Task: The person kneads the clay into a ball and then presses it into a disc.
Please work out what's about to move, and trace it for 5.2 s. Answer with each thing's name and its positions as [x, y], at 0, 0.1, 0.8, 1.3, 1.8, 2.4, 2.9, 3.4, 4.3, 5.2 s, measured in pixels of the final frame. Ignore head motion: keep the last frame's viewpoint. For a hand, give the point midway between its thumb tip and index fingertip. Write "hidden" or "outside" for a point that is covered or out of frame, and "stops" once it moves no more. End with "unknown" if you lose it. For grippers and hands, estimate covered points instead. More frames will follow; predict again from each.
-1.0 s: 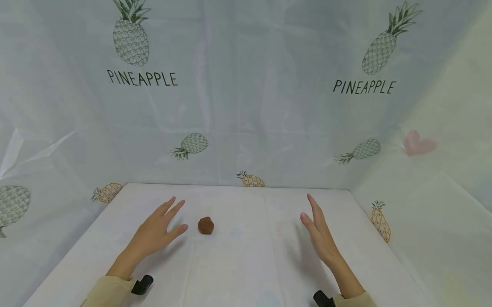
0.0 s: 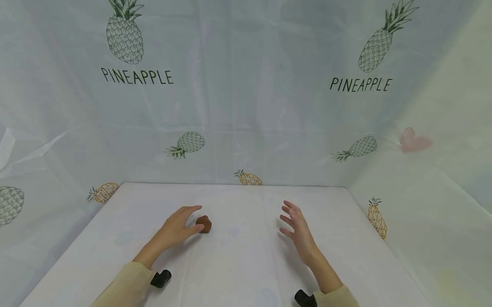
brown clay lump: [204, 224] [204, 224] [204, 224] [204, 224] [204, 224] [209, 225] [220, 226] [233, 228] [245, 231] [254, 232]
left hand: [201, 219] [202, 219] [207, 219] [207, 222] [206, 223] [211, 221] [221, 223] [235, 226] [247, 229] [256, 231]
right hand: [289, 208] [286, 209] [272, 216] [266, 217] [263, 221] [262, 221] [264, 219] [266, 216] [273, 209] [289, 204]

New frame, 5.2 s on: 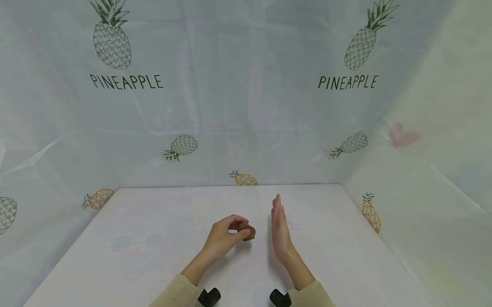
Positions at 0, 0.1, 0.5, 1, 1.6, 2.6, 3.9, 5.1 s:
brown clay lump: [248, 232] [248, 232] [253, 231] [261, 233] [265, 233] [269, 233] [268, 233] [260, 228]
left hand: [250, 230] [251, 229] [255, 228] [263, 230] [266, 230] [272, 230] [269, 225] [245, 210]

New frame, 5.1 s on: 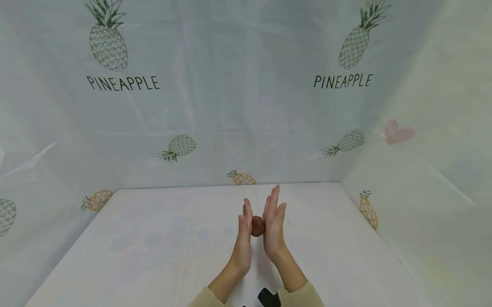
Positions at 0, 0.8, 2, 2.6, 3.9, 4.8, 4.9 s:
brown clay lump: [258, 226] [245, 228] [252, 223] [241, 221] [253, 219] [235, 216] [237, 217]
left hand: [243, 208] [229, 201] [234, 202] [220, 192] [236, 201] [216, 192] [220, 192]
right hand: [285, 195] [267, 202] [271, 190] [261, 196] [271, 183] [256, 192] [258, 191]

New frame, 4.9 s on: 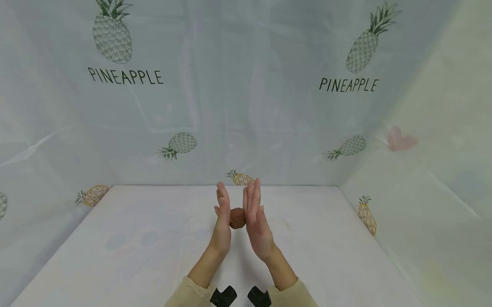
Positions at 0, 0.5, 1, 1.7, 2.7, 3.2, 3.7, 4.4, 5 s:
brown clay lump: [238, 218] [257, 220] [250, 222] [244, 220] [244, 220] [257, 219] [250, 219] [241, 219] [248, 220]
left hand: [221, 193] [243, 204] [234, 200] [228, 197] [226, 196] [244, 204] [234, 198] [227, 194] [231, 197]
right hand: [261, 193] [282, 185] [272, 188] [271, 188] [267, 190] [278, 186] [268, 189] stops

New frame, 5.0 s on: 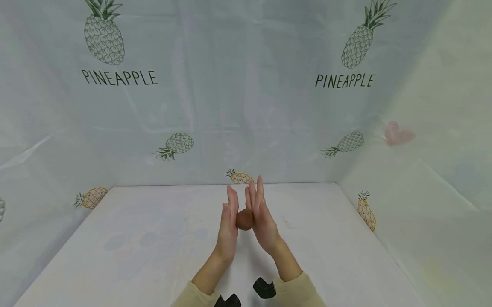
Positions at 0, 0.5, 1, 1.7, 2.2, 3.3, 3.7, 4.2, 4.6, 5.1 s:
brown clay lump: [245, 219] [227, 220] [239, 221] [240, 220] [226, 222] [237, 221] [243, 222] [255, 224] [249, 224] [243, 223]
left hand: [228, 196] [205, 189] [221, 195] [219, 194] [204, 191] [212, 193] [226, 197] [241, 204] [234, 201] [224, 198]
right hand: [263, 188] [248, 196] [263, 188] [261, 189] [249, 194] [260, 192] [264, 191] [277, 185] [265, 188] [260, 191]

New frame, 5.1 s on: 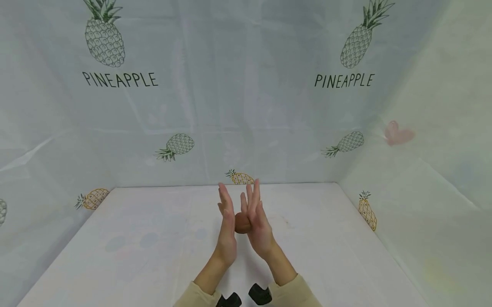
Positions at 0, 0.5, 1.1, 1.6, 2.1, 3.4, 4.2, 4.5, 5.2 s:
brown clay lump: [243, 223] [238, 222] [255, 225] [258, 226] [247, 227] [256, 227] [242, 228] [237, 226] [256, 229]
left hand: [224, 198] [220, 196] [241, 203] [245, 208] [230, 202] [243, 207] [221, 199] [216, 196] [243, 205]
right hand: [259, 191] [257, 192] [277, 184] [278, 185] [264, 190] [274, 184] [257, 192] [254, 193] [272, 185]

